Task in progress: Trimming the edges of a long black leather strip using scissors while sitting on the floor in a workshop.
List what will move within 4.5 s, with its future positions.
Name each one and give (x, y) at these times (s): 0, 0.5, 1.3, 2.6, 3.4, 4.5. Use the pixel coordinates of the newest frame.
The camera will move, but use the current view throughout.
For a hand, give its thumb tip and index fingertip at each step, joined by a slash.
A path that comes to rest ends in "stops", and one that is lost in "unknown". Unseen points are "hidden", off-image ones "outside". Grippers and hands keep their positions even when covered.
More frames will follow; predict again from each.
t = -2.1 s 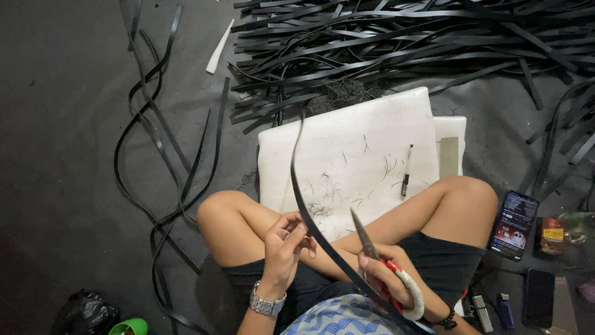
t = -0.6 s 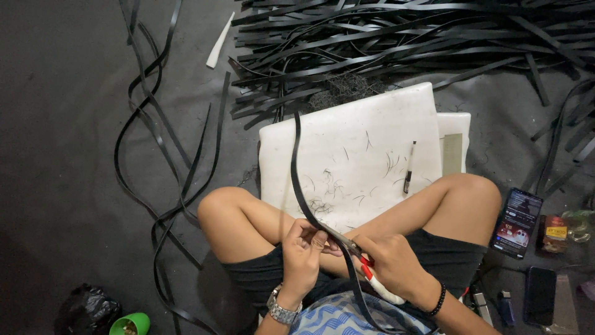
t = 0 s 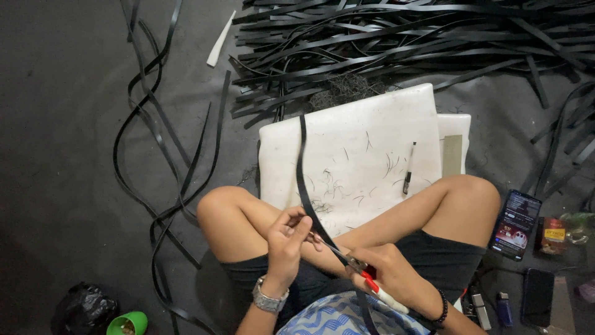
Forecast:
scissors with red and white handles: (366, 275) (366, 265) (363, 260) (377, 274) (363, 265) (368, 261)
left hand: (309, 221)/(310, 214) (309, 222)/(308, 217) (320, 229)/(319, 226) (318, 232)/(322, 224) (315, 229)/(313, 229) (325, 236)/(322, 236)
right hand: (351, 277)/(352, 273) (354, 265)/(356, 245) (353, 257)/(354, 246) (360, 273)/(359, 264) (348, 261)/(356, 251) (352, 261)/(356, 257)

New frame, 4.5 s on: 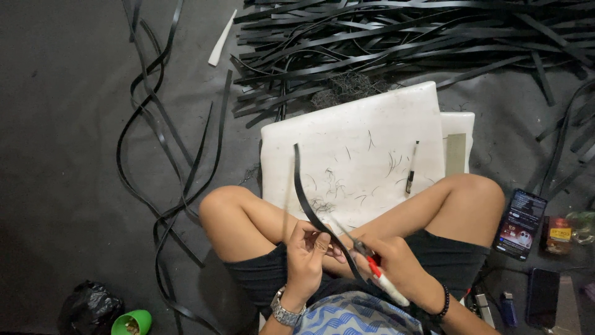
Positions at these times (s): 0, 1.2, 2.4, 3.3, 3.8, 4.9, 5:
long black leather strip: (337, 241) (318, 229) (319, 230) (320, 229) (322, 229) (326, 233) (327, 236)
left hand: (328, 235)/(324, 235) (311, 226)/(309, 224) (324, 235)/(324, 232) (301, 216)/(300, 212) (319, 225)/(316, 221) (307, 218)/(307, 211) (301, 214)/(301, 207)
right hand: (355, 260)/(359, 256) (353, 257)/(356, 250) (353, 258)/(353, 247) (359, 254)/(359, 245) (352, 257)/(351, 242) (354, 268)/(355, 266) (353, 256)/(359, 263)

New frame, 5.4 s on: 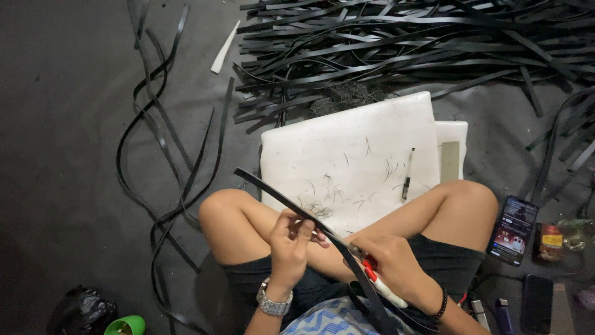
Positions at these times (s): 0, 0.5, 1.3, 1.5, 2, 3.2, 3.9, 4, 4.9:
long black leather strip: (335, 242) (343, 244) (345, 244) (341, 247) (349, 251) (354, 256) (354, 260) (357, 262) (361, 268)
scissors with red and white handles: (367, 265) (369, 259) (372, 261) (380, 255) (369, 262) (382, 254) (375, 267) (371, 264) (368, 260)
left hand: (311, 222)/(309, 218) (321, 226)/(321, 221) (333, 236)/(333, 231) (316, 225)/(315, 221) (323, 229)/(322, 225) (338, 239)/(336, 236) (314, 224)/(314, 221) (320, 227)/(321, 224) (331, 237)/(332, 233)
right hand: (357, 264)/(352, 248) (364, 256)/(354, 240) (351, 258)/(348, 253) (355, 248)/(358, 253) (362, 257)/(364, 249) (357, 249)/(359, 252) (364, 266)/(360, 247) (363, 262)/(358, 247) (364, 258)/(357, 245)

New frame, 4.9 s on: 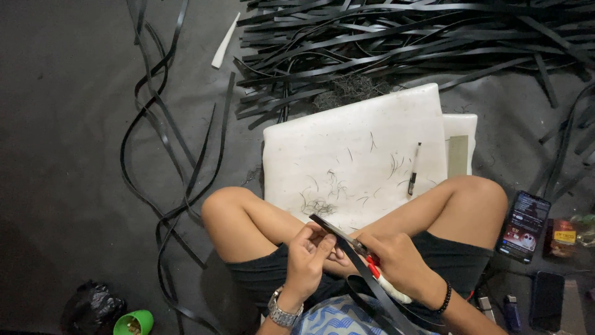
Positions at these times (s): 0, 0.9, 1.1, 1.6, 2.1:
left hand: (332, 238)/(333, 234) (314, 227)/(315, 222) (319, 230)/(318, 231) (328, 232)/(326, 235) (326, 233)/(325, 234)

